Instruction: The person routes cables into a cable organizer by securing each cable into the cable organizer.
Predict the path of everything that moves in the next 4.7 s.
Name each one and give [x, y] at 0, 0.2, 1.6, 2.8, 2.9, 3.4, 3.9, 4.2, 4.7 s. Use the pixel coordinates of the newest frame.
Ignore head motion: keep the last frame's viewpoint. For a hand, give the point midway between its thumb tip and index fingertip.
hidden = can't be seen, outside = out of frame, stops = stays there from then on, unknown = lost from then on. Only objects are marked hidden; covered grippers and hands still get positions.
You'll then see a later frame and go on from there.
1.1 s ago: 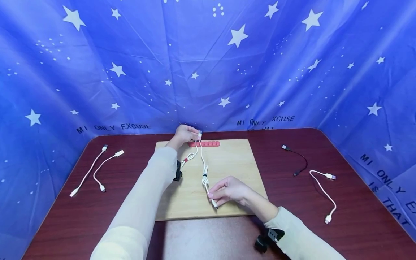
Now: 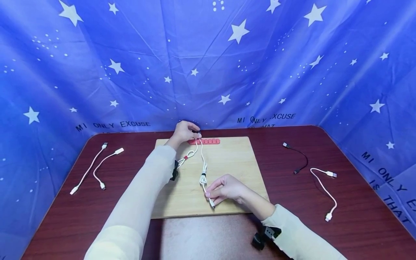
left hand: [202, 133] [202, 134] [205, 142] [203, 145] [203, 144] [207, 140] [206, 142] [206, 142] [199, 138]

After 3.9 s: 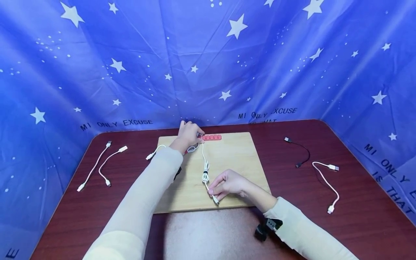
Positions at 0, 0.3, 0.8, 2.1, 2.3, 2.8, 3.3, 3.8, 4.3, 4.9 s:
white bundled cable with black tie: [205, 172] [205, 172] [206, 175] [198, 179] stops
short white USB cable: [101, 165] [101, 165] [101, 165] [101, 165] [101, 165] [101, 165] [101, 165] [99, 166] [101, 165] [114, 163]
left hand: [207, 138] [207, 138] [200, 135] [162, 144] [154, 148] [130, 156] [102, 166] [98, 171] [101, 173] [114, 172]
right hand: [212, 194] [212, 194] [213, 198] [210, 188] [208, 185] [203, 177] [185, 171] [169, 169] [149, 167] [131, 165]

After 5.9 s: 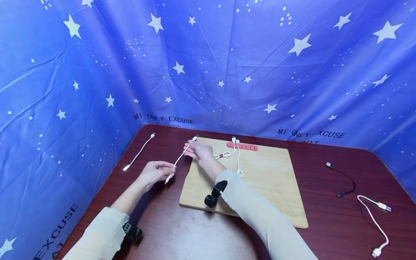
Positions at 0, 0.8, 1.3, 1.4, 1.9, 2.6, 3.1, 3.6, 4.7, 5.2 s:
short white USB cable: [180, 158] [198, 163] [216, 167] [218, 166] [222, 168] [238, 171] [252, 165] [256, 162] [251, 154] [252, 153]
left hand: [177, 169] [195, 179] [213, 183] [215, 184] [220, 190] [235, 193] [246, 185] [254, 179] [250, 170] [249, 172]
right hand: [191, 141] [206, 143] [219, 143] [221, 143] [227, 145] [241, 148] [252, 144] [253, 141] [245, 139] [244, 140]

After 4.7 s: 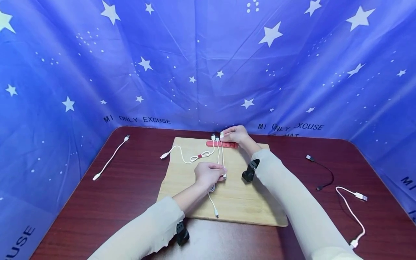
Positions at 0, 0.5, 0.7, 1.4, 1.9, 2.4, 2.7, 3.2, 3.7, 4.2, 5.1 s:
short white USB cable: [223, 157] [224, 155] [225, 155] [226, 155] [229, 159] [231, 169] stops
left hand: [229, 171] [228, 173] [227, 174] [228, 175] [230, 177] [229, 177] [222, 176] [223, 167] [237, 158] [249, 155] [266, 155]
right hand: [224, 137] [224, 138] [225, 138] [224, 138] [226, 135] [236, 135] [241, 139] [261, 152] [284, 173] [316, 183] [329, 188]

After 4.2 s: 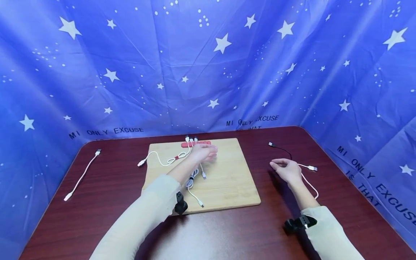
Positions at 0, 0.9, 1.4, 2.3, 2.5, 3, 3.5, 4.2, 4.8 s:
short black USB cable: [289, 153] [289, 153] [277, 156] [266, 160] [266, 160] [266, 161] [268, 156] [256, 145] [228, 145]
left hand: [219, 149] [233, 147] [242, 147] [249, 145] [252, 146] [252, 154] [253, 149] [237, 141] [211, 144]
right hand: [276, 163] [287, 167] [279, 176] [272, 181] [273, 183] [274, 183] [279, 177] [276, 160] [248, 160]

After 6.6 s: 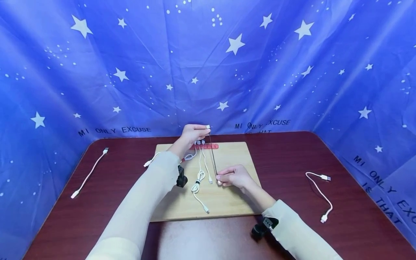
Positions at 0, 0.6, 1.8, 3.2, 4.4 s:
short black USB cable: [213, 155] [213, 156] [209, 159] [210, 159] [210, 165]
left hand: [212, 129] [209, 130] [211, 140] [210, 138] [221, 146]
right hand: [220, 177] [219, 175] [215, 177] [216, 177] [246, 174]

